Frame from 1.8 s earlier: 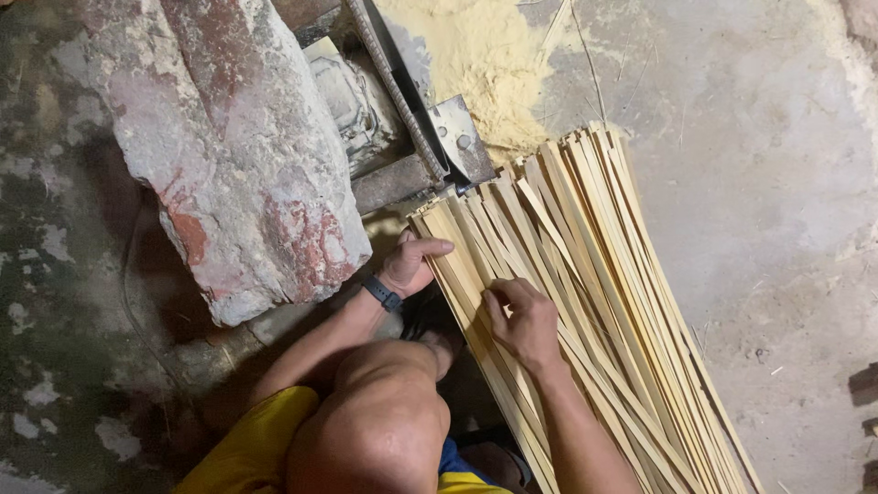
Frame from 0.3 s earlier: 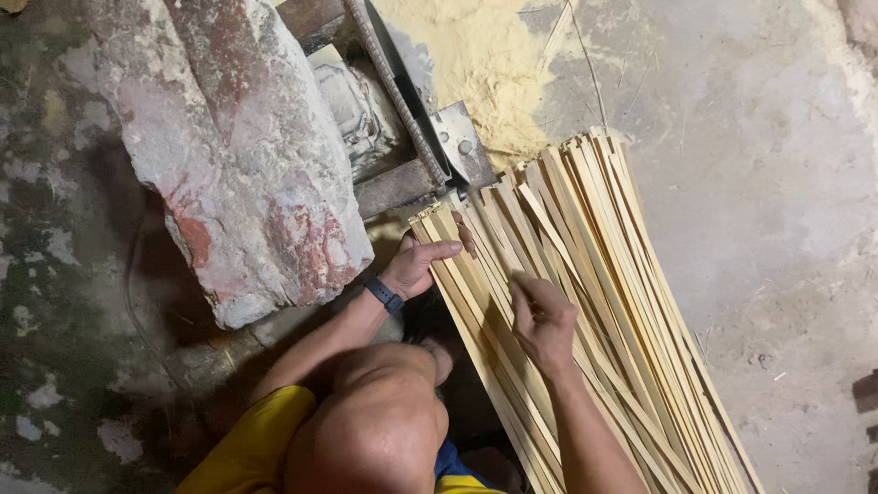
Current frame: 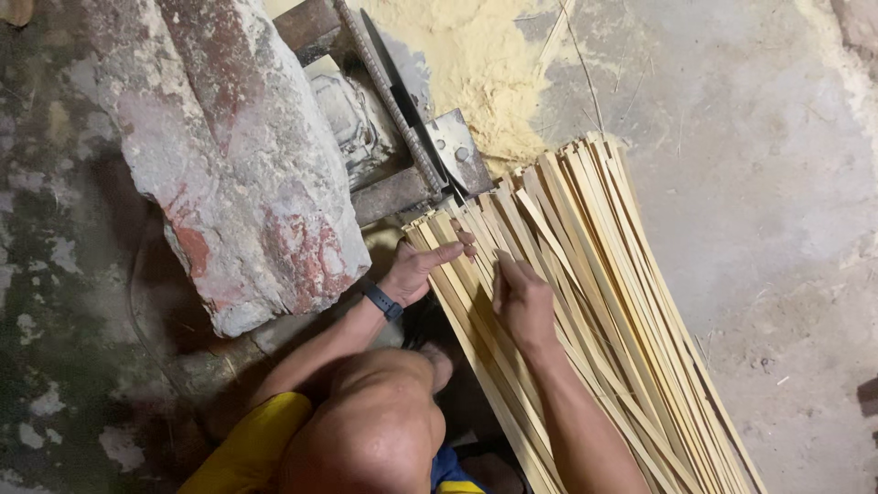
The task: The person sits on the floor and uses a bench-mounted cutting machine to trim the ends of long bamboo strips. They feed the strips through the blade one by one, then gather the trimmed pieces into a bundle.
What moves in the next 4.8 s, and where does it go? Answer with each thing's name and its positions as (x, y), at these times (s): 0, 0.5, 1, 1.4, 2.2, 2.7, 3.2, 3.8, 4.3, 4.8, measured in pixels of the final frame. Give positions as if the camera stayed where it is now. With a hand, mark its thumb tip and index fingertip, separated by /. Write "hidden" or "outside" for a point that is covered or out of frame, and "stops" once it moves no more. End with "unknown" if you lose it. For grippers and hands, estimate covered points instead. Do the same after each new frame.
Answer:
left hand: (453, 251)/(459, 233) (450, 260)/(457, 233) (455, 260)/(449, 264) (452, 254)/(460, 251) (455, 247)/(461, 242) (448, 255)/(455, 250) (453, 257)/(463, 243) (452, 241)/(461, 252) (450, 238)/(458, 234) (446, 256)/(456, 237)
right hand: (500, 269)/(490, 253) (505, 277)/(508, 256) (503, 307)/(504, 297) (511, 292)/(505, 275) (507, 295)/(513, 273) (463, 246)/(472, 219) (500, 301)/(509, 280) (498, 269)/(493, 249) (498, 264)/(490, 235) (511, 311)/(509, 296)

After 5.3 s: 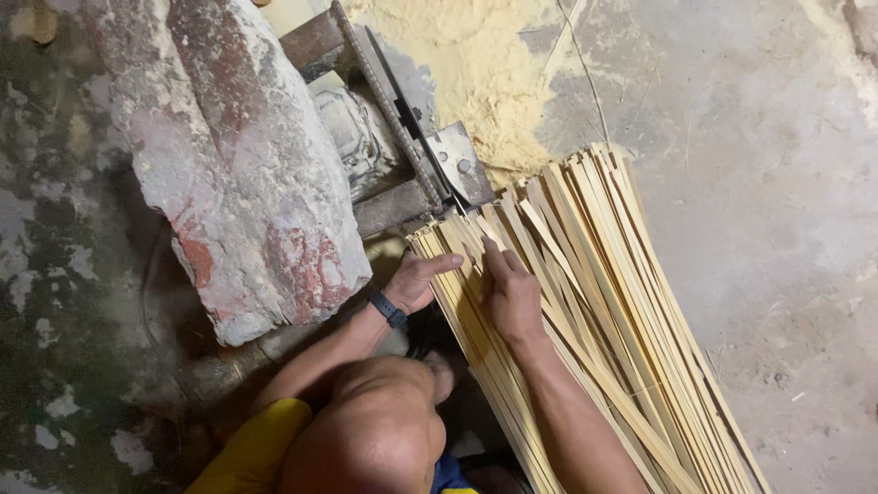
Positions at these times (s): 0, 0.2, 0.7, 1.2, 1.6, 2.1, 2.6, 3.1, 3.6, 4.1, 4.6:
right hand: (493, 275)/(487, 240) (492, 270)/(485, 236) (499, 279)/(492, 257) (509, 293)/(508, 269) (490, 263)/(488, 245) (498, 277)/(500, 259) (496, 274)/(494, 259) (474, 246)/(480, 245) (496, 290)/(493, 271) (480, 262)/(477, 230) (498, 273)/(489, 255)

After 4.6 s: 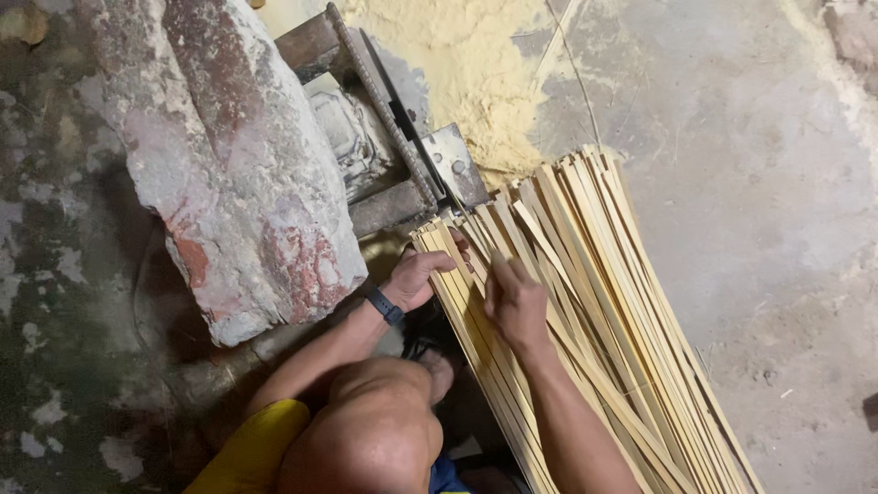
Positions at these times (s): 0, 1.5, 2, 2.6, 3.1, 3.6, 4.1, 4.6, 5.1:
right hand: (494, 273)/(485, 255) (501, 297)/(500, 276) (480, 256)/(474, 241) (484, 259)/(479, 243) (489, 300)/(493, 284) (476, 256)/(470, 234) (495, 283)/(490, 271) (493, 266)/(491, 247) (495, 284)/(495, 271)

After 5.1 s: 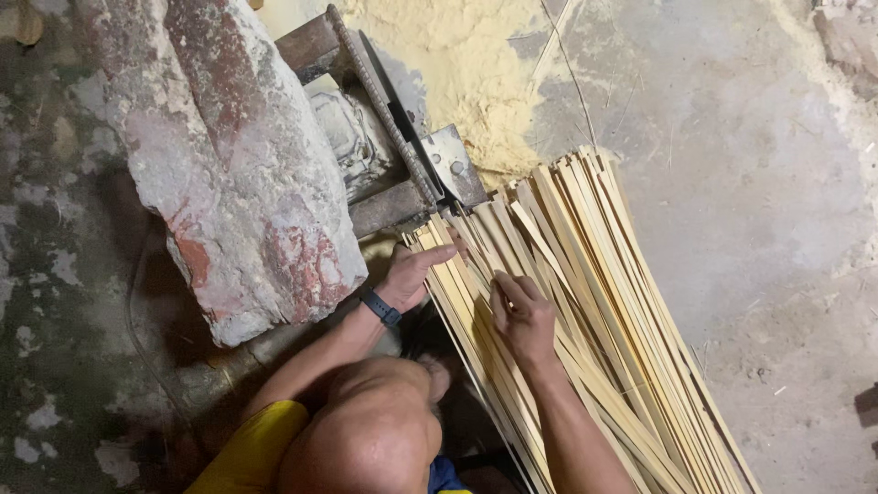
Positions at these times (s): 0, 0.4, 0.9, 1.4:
right hand: (494, 284)/(494, 271) (471, 253)/(471, 233) (491, 280)/(486, 260) (502, 286)/(502, 267)

